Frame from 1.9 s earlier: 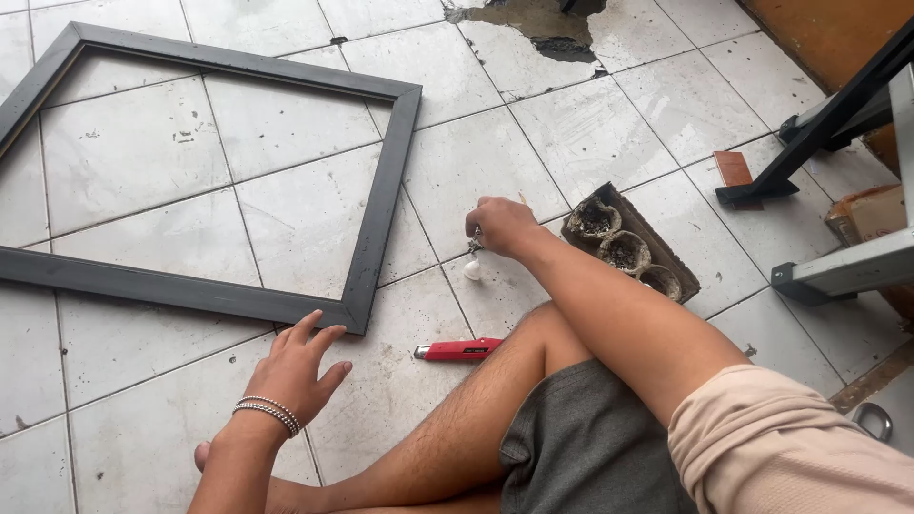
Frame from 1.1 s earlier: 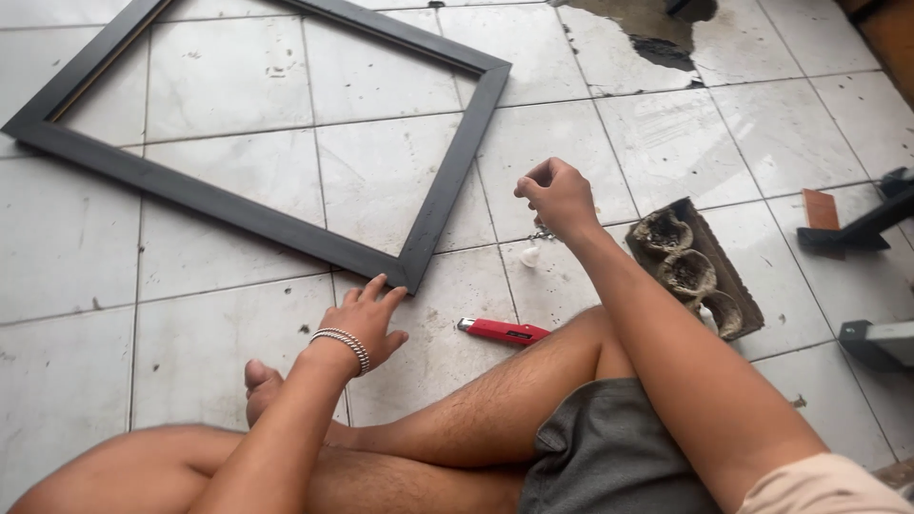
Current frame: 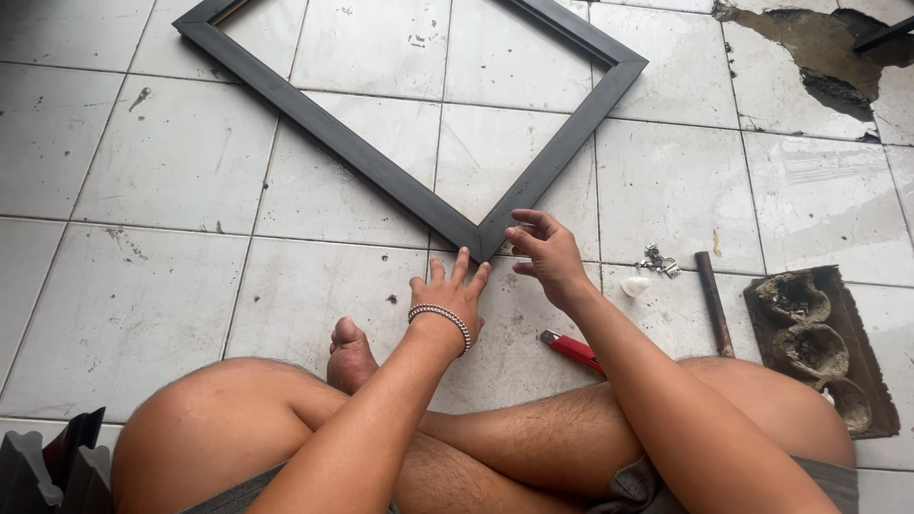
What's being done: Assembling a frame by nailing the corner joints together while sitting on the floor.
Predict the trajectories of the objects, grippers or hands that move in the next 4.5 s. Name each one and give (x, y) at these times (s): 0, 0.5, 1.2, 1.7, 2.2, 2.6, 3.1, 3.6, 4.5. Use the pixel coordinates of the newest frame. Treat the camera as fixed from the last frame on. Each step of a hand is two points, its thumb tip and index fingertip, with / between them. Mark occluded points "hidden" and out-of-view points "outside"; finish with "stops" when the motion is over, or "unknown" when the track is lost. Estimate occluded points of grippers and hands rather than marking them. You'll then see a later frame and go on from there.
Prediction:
small metal corner nail: (510, 228) (506, 227) (487, 241) (488, 242) (492, 228) (499, 227) (508, 215) (506, 219) (486, 238)
left hand: (473, 321)/(482, 268) (472, 310)/(480, 264) (485, 310)/(483, 257) (485, 311)/(483, 256) (485, 307)/(477, 250) (492, 307)/(478, 246) (489, 307)/(484, 246) (490, 310)/(484, 252) (488, 311)/(483, 253)
right hand: (504, 230)/(513, 217) (510, 234)/(507, 224) (495, 241)/(489, 234) (497, 237)/(492, 226) (493, 232)/(495, 223) (512, 225)/(505, 216) (516, 216)/(512, 208) (506, 228)/(503, 212) (492, 241)/(489, 233)

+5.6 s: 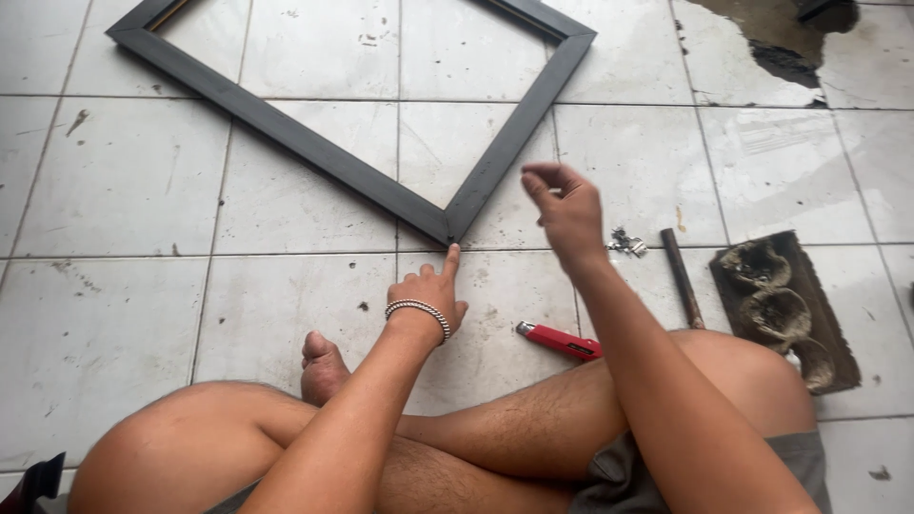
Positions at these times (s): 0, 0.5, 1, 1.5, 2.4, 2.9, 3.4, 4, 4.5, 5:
small wooden-handled hammer: (684, 284) (684, 284) (708, 280) (755, 162) (488, 243) (480, 264) stops
left hand: (460, 307)/(449, 249) (459, 291)/(446, 295) (458, 294)/(447, 291) (456, 282)/(446, 277) (446, 298)/(444, 247) (445, 293)/(447, 248) (434, 291)/(446, 249) (444, 288)/(448, 243) (435, 294)/(446, 244) (433, 292)/(448, 247)
right hand: (524, 179)/(526, 168) (703, 277)/(708, 267) (685, 270)/(694, 270) (720, 178)/(692, 141) (492, 259)/(501, 259) (490, 274)/(469, 234) (483, 273)/(462, 234) (495, 270)/(482, 225) (495, 272)/(482, 227) (487, 273)/(470, 229)

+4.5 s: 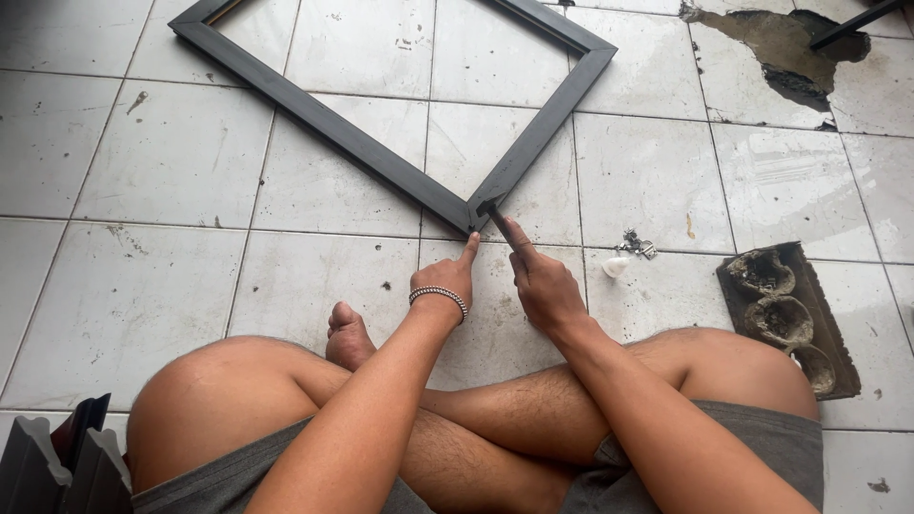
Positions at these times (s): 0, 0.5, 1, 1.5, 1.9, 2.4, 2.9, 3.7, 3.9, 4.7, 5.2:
small wooden-handled hammer: (514, 244) (510, 246) (508, 252) (510, 244) (506, 253) (503, 255) (508, 254) (520, 281) stops
small wooden shim: hidden hidden hidden hidden hidden hidden hidden hidden hidden (797, 366) (569, 187)
left hand: (456, 283)/(470, 237) (455, 281)/(471, 240) (455, 282)/(471, 239) (458, 281)/(472, 241) (455, 282)/(471, 241) (453, 280)/(469, 239) (455, 281)/(466, 240) (470, 266)/(470, 251) (473, 257)/(467, 258) unknown
right hand: (518, 260)/(507, 218) (510, 260)/(497, 217) (509, 263)/(492, 225) (511, 252)/(502, 211) (506, 263)/(491, 226) (503, 265)/(488, 226) (505, 263)/(494, 227) (827, 311)/(809, 304) (893, 414)/(883, 407) (793, 383)/(789, 382) (589, 180)/(593, 155)

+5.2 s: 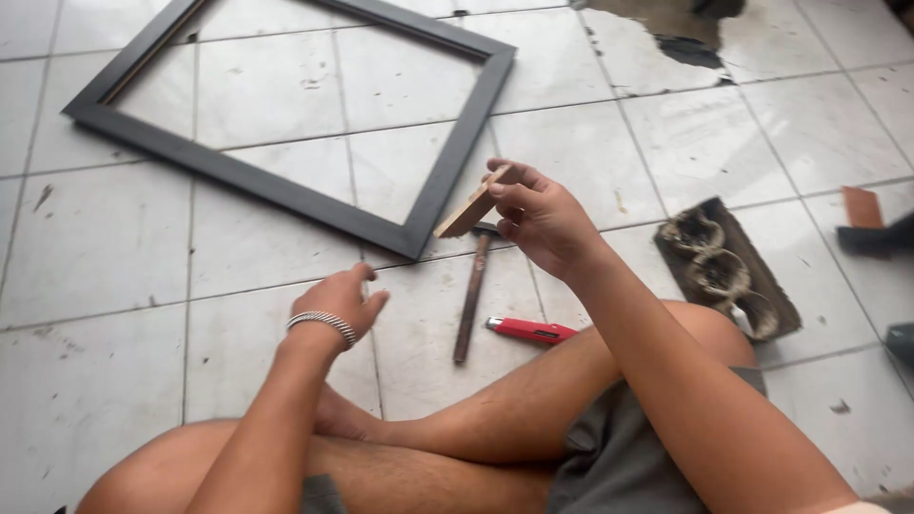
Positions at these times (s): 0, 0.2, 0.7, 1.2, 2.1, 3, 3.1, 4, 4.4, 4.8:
dark grey picture frame: (293, 100) (293, 100) (318, 150) (323, 153) (317, 158) (303, 154) (301, 126) stops
small wooden shim: (474, 201) (435, 227) (430, 275) (383, 239) (388, 271) (386, 256) stops
left hand: (382, 296)/(372, 282) (380, 302)/(374, 292) (372, 301)/(347, 259) (364, 310)/(369, 271) (368, 315)/(369, 273) (371, 317)/(367, 273) (376, 322)/(373, 271) (397, 329)/(395, 290) stops
right hand: (490, 191)/(492, 165) (418, 200)/(414, 188) (391, 265)/(391, 271) (384, 210)/(383, 195) (378, 264)/(386, 249) (401, 231)/(405, 220) (450, 213)/(452, 203) (694, 268)/(699, 251) (695, 269)/(695, 263) (694, 263)/(694, 260)

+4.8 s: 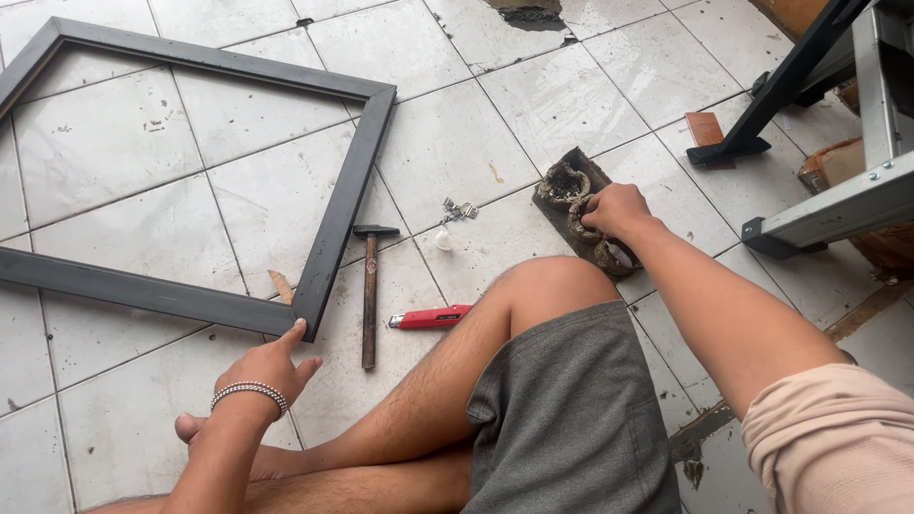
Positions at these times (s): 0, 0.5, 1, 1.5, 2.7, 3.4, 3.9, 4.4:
pinch of small metal nails: hidden (493, 187) (472, 244) (472, 252) stops
pinch of small metal nails: hidden hidden hidden hidden hidden (555, 200) (474, 236) (474, 248)
right hand: (589, 223)/(590, 220) (500, 190)/(497, 182) (478, 230)/(475, 227) (486, 234)/(480, 229) (586, 226)/(590, 218) (557, 205)/(561, 199) (482, 234)/(481, 229) (488, 225)/(479, 221)

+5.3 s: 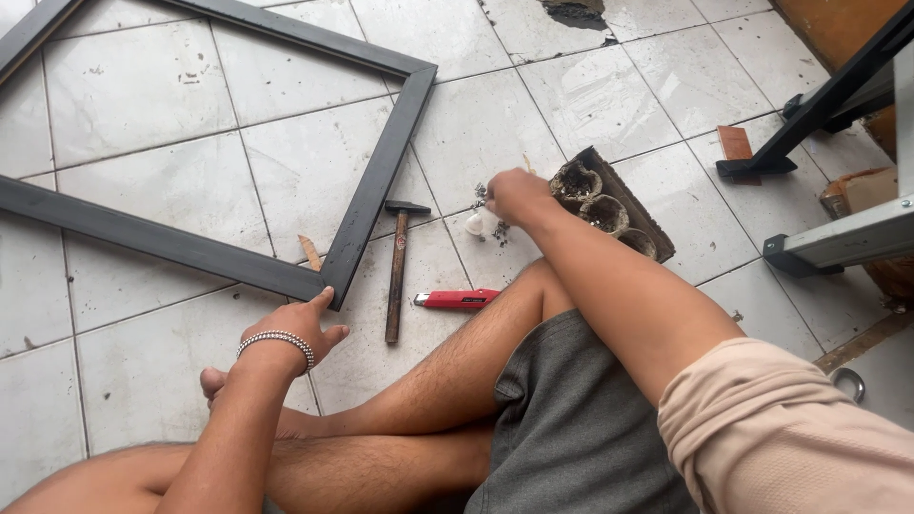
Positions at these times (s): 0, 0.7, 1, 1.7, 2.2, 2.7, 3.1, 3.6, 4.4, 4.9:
small wooden-handled hammer: (397, 270) (397, 270) (397, 270) (397, 270) (404, 272) (375, 270) (356, 281) (354, 289) (357, 284) (360, 294)
small metal corner nail: (488, 201) (294, 267) (296, 284) (299, 282) (306, 288) (306, 288) (306, 288) hidden hidden hidden
left hand: (334, 331)/(325, 298) (332, 335)/(324, 301) (329, 332)/(324, 308) (333, 334)/(323, 307) (336, 347)/(324, 309) (345, 352)/(326, 302) stops
right hand: (492, 204)/(493, 203) (316, 266)/(306, 259) (313, 283)/(305, 278) (313, 280)/(308, 274) (390, 263)/(413, 228) (369, 278)/(362, 265) (350, 289)/(313, 259) (349, 284)/(312, 254) (352, 291)/(312, 264) (351, 295)/(312, 270)

